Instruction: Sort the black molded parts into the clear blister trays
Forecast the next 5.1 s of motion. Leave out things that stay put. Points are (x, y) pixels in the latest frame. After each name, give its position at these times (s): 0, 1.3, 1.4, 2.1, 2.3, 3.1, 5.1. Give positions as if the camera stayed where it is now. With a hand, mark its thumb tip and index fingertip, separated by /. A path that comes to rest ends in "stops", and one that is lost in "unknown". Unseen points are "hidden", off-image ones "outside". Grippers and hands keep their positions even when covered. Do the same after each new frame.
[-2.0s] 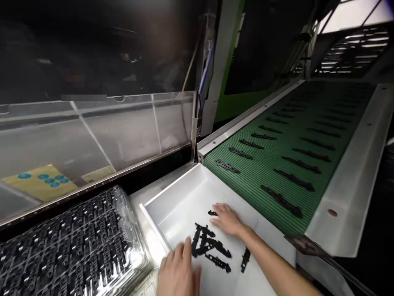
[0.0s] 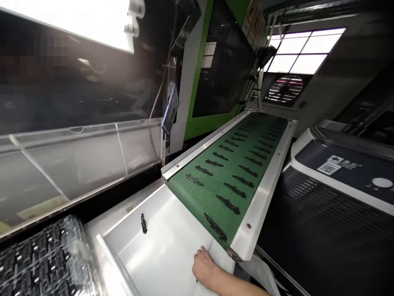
bunch of black molded parts: hidden hidden hidden (246, 185) (231, 184) (190, 181) hidden
right hand: (197, 275)/(191, 271) (252, 153)/(254, 151) (249, 155)/(251, 155) (254, 185)/(247, 183) (241, 140)/(239, 136) (229, 140)/(228, 142) unknown

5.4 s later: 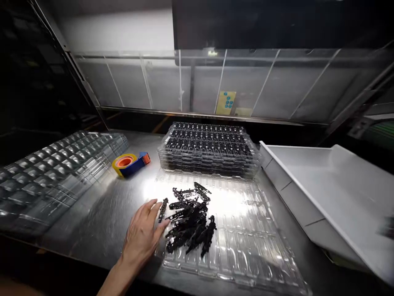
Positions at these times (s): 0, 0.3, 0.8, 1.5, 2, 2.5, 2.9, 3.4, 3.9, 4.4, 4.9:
bunch of black molded parts: (191, 227) (191, 227) (190, 223) (194, 234) stops
black molded part: hidden hidden hidden (175, 186) (167, 187) stops
black molded part: hidden hidden hidden hidden (163, 216) (163, 216) (155, 214) (172, 192) (176, 188) (175, 195) (172, 190)
black molded part: hidden hidden hidden hidden hidden hidden (197, 210) (189, 186) (182, 184) (183, 186) (179, 190)
left hand: (163, 221)/(161, 206) (144, 239)/(155, 222) (173, 213)/(179, 206) (161, 185)/(166, 181) (157, 199)/(161, 196) (159, 210)/(164, 209) (158, 196)/(163, 194) (172, 180)/(171, 183) (181, 177)/(176, 179) (181, 182)/(179, 181) (174, 200)/(177, 198)

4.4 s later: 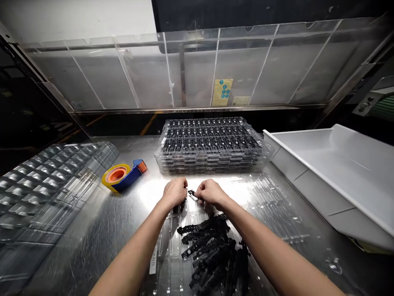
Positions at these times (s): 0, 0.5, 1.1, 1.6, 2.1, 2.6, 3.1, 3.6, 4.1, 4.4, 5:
black molded part: (193, 194) (189, 199) (188, 200) (193, 198) stops
black molded part: hidden hidden hidden (192, 190) (194, 208) (193, 202) (199, 192) (199, 198) (201, 202) (202, 198) (202, 198)
black molded part: hidden hidden hidden (226, 229) (222, 197) (220, 197) (207, 195) stops
left hand: (188, 188)/(186, 187) (186, 212)/(188, 208) (195, 234)/(203, 228) (187, 196)/(190, 193) (183, 203)/(192, 199) (192, 196)/(199, 191) (194, 195)/(194, 194) (200, 193)/(193, 197) (197, 197)/(196, 191) (205, 235)/(206, 228) (205, 216)/(208, 212)
right hand: (197, 195)/(196, 197) (189, 195)/(192, 195) (187, 194)/(191, 194) (223, 235)/(223, 233) (220, 195)/(218, 190) (219, 192)/(217, 189) (205, 195)/(201, 186) (207, 196)/(203, 191) (214, 218)/(210, 213) (213, 222)/(208, 220) (244, 198)/(239, 197)

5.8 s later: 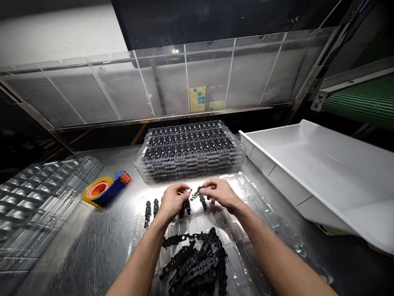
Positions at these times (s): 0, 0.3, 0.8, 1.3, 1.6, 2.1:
black molded part: (187, 201) (188, 194) (190, 196) (193, 194) (194, 201) (194, 201)
black molded part: (196, 193) (210, 194) (211, 195) (209, 194) (210, 197) (209, 199)
left hand: (191, 193)/(191, 188) (185, 185)/(185, 176) (193, 198)/(190, 202) (199, 203)/(197, 202) (196, 214)/(194, 207) (188, 259)/(193, 259)
right hand: (201, 188)/(202, 188) (215, 186)/(222, 189) (209, 187)/(212, 183) (208, 190)/(204, 185) (210, 200)/(205, 192) (218, 240)/(214, 232)

